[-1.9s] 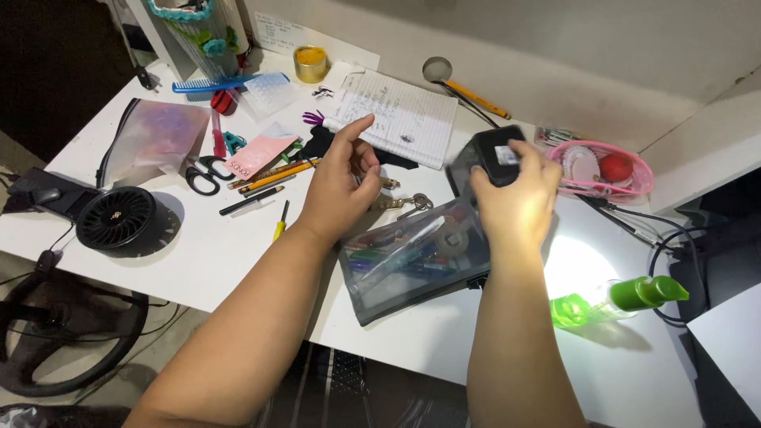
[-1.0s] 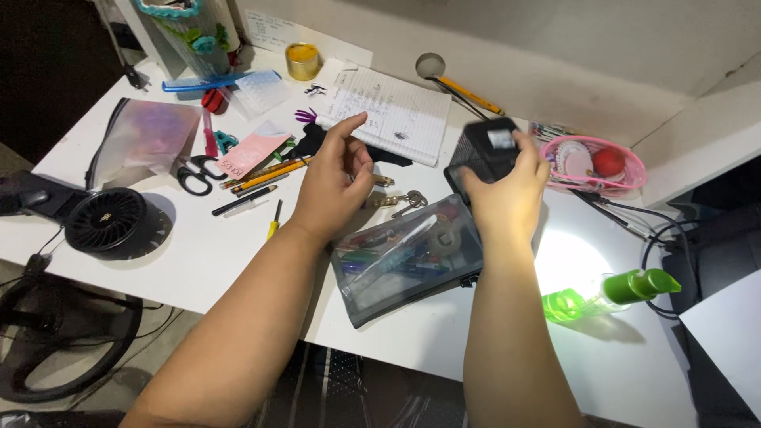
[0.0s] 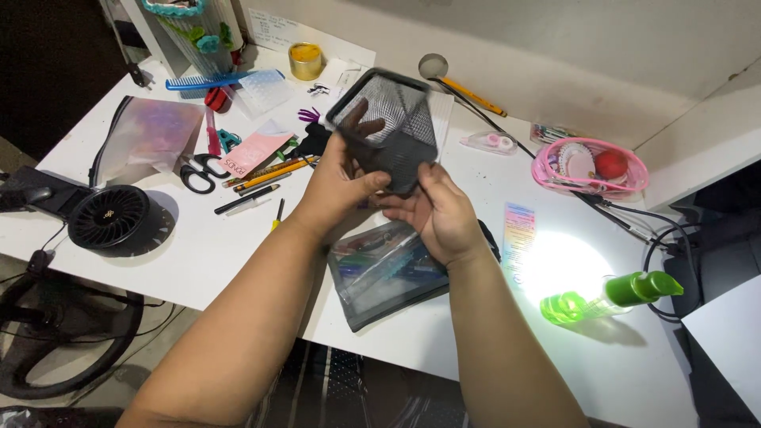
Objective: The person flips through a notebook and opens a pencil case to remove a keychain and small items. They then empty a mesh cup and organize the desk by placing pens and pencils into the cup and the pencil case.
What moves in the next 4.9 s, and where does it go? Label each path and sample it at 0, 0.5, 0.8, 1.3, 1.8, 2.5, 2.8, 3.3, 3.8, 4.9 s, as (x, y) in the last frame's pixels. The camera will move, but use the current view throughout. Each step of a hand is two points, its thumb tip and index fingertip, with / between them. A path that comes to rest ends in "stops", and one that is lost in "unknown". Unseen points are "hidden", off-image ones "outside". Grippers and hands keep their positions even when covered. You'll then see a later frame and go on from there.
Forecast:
black mesh pen cup: (388, 127) (400, 128) (400, 133) (412, 150) (415, 154) (413, 152) (430, 148) (436, 145) (424, 137) (450, 135)
left hand: (388, 177)/(363, 106) (384, 176)/(360, 107) (393, 184)/(362, 105) (374, 188)/(376, 117) (383, 176)/(374, 121) (379, 163)/(374, 131) (377, 156)/(379, 128) (388, 173)/(388, 134) (392, 178)/(390, 135) (376, 159)/(370, 150)
right hand: (428, 166)/(403, 162) (431, 167)/(397, 167) (438, 159)/(435, 144) (442, 165)/(447, 134) (444, 167)/(436, 131) (426, 163)/(441, 126) (475, 145)/(407, 156) (453, 166)/(452, 131) (401, 194)/(444, 138) (424, 173)/(489, 134)

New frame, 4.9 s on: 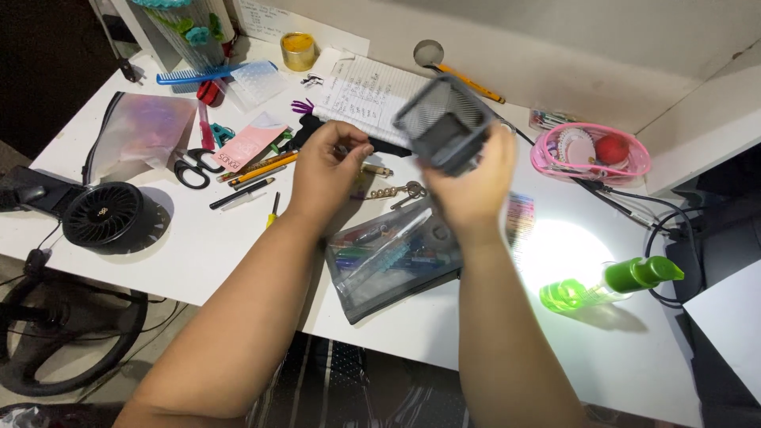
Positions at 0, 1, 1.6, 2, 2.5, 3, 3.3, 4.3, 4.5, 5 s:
black mesh pen cup: (445, 124) (488, 152) (535, 162) (539, 153) (523, 181) stops
gray translucent pencil case: (394, 258) (394, 258) (394, 258) (394, 258) (394, 258) (394, 258) (406, 228) (366, 232) (366, 227) (352, 222)
pink correction tape dispenser: hidden hidden (499, 131) (501, 118) (427, 173) (378, 251) (484, 253) (485, 276) (487, 271) (482, 276)
left hand: (370, 150)/(364, 141) (443, 169)/(451, 144) (460, 135)/(467, 127) (460, 132)/(462, 111) (395, 180)/(393, 152) (357, 227)/(352, 196) (398, 303)/(390, 233) (446, 278)/(461, 247) (450, 259)/(459, 258) (447, 251)/(445, 244)
right hand: (419, 164)/(484, 122) (528, 161)/(566, 125) (550, 158)/(583, 143) (563, 144)/(583, 134) (403, 174)/(420, 137) (367, 248)/(389, 212) (465, 243)/(476, 223) (471, 258)/(475, 244) (467, 253)/(478, 244) (457, 253)/(458, 242)

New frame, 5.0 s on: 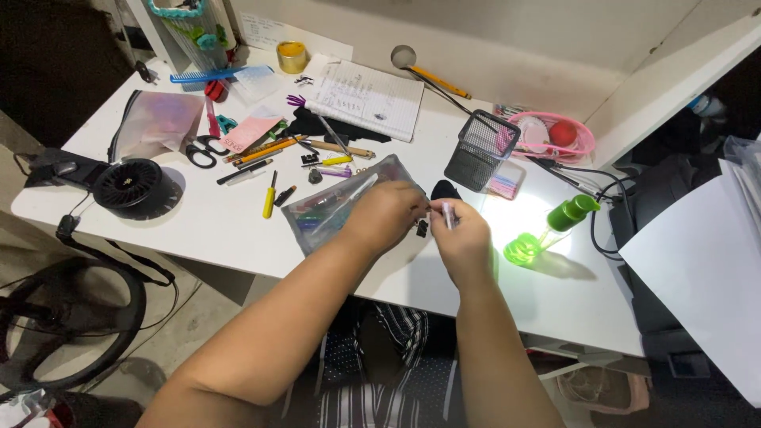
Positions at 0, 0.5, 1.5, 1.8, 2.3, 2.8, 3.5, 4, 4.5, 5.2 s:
gray translucent pencil case: (342, 204) (343, 212) (343, 217) (346, 214) (346, 206) (357, 202) (371, 206) (372, 206) (365, 208) (364, 200)
pink correction tape dispenser: (448, 215) (433, 217) (428, 226) (426, 228) (415, 228) (430, 223) (453, 224) (455, 224) (394, 240) (358, 226)
left hand: (423, 212)/(421, 206) (405, 217)/(411, 210) (403, 231)/(408, 221) (406, 230)/(404, 224) (391, 230)/(387, 219) (318, 253)/(313, 234) (358, 260)/(335, 210) (341, 233)/(347, 205) (327, 218)/(339, 199) (341, 231)/(348, 205)
right hand: (432, 213)/(432, 205) (422, 217)/(428, 208) (412, 224)/(414, 218) (414, 225)/(415, 220) (403, 222)/(410, 223) (417, 218)/(420, 218) (437, 223)/(448, 225) (432, 226)/(449, 209) (386, 253)/(396, 238) (363, 228)/(368, 223)

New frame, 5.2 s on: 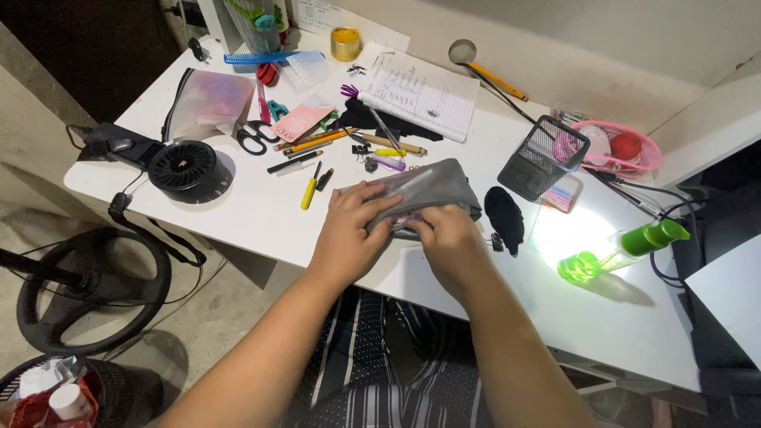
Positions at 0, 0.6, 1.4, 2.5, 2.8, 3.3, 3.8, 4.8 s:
gray translucent pencil case: (416, 195) (410, 183) (437, 171) (443, 175) (438, 163) (421, 170) (421, 170) (412, 183)
yellow pencil: (498, 81) (498, 81) (496, 91) (496, 37) (482, 95) (445, 170) (460, 181) (409, 161)
left hand: (391, 224)/(400, 199) (385, 222)/(396, 193) (416, 201)/(438, 155) (426, 205)/(437, 154) (431, 173)/(415, 134) (392, 187)/(392, 179) (405, 209)/(404, 204) (394, 219)/(398, 202)
right hand: (412, 223)/(417, 219) (428, 194)/(429, 188) (495, 81)/(490, 80) (520, 66)/(499, 39) (516, 137)/(477, 101) (476, 176)/(483, 164) (490, 176)/(508, 161) (446, 165)/(450, 161)

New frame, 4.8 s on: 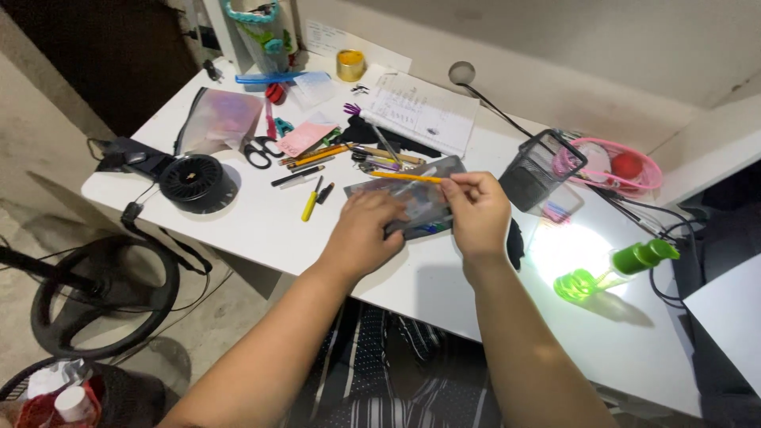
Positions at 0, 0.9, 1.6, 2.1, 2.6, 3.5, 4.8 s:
gray translucent pencil case: (414, 200) (407, 207) (421, 196) (424, 197) (433, 202) (450, 197) (424, 203)
yellow pencil: (411, 178) (343, 177) (359, 174) stops
left hand: (397, 234)/(401, 218) (393, 239)/(407, 221) (389, 226)/(410, 199) (395, 228)/(410, 194) (405, 232)/(407, 224) (421, 245)/(412, 218) (387, 241)/(391, 235)
right hand: (448, 182)/(452, 179) (413, 168)/(414, 159) (449, 220)/(433, 212) (432, 226)/(453, 190) (441, 215)/(469, 179) (418, 237)/(420, 223) (482, 192)/(494, 201)

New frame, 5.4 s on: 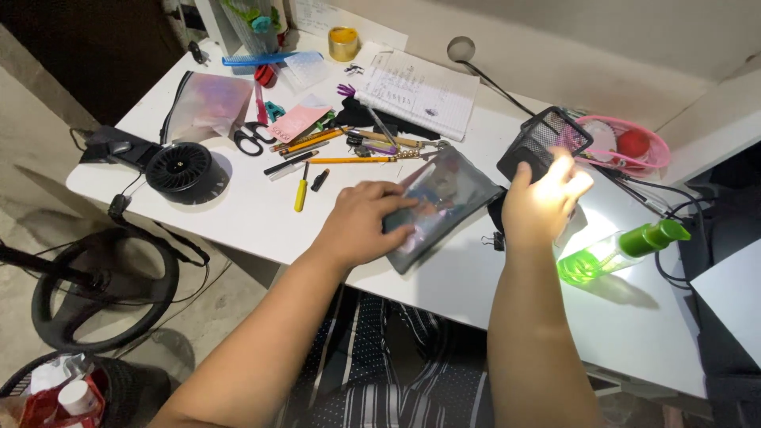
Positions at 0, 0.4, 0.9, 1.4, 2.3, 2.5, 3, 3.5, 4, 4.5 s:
black mesh pen cup: (543, 144) (493, 88) (450, 148) (470, 145) (469, 133) stops
gray translucent pencil case: (440, 204) (467, 222) (474, 232) stops
yellow pencil: (351, 159) (351, 159) (351, 159) (351, 159) (351, 159) (351, 159) (351, 159) (351, 159) (373, 156) (428, 92)
pen with green cap: (382, 126) (382, 126) (382, 126) (377, 114) (493, 92) (506, 105) (493, 123) (480, 140) (468, 157) hidden
tan wooden pen: (390, 139) (390, 139) (390, 139) (390, 139) (390, 139) (390, 139) (409, 137) (457, 119) (485, 124) hidden
left hand: (408, 233)/(412, 202) (441, 260)/(450, 214) (386, 148)/(394, 138) (382, 131)/(378, 131) (450, 119)/(457, 94) (399, 104)/(401, 96) (397, 135)/(399, 131) (447, 126)/(455, 111) (361, 168)/(361, 159) (400, 119)/(398, 108)
right hand: (524, 169)/(555, 151) (512, 117)/(524, 112) (473, 164)/(485, 153) (474, 172)/(489, 162) (484, 99)/(485, 85) (494, 111)/(507, 96) (481, 113)/(496, 89) (451, 120)/(460, 103) (491, 115)/(498, 111) (461, 133)/(482, 100)

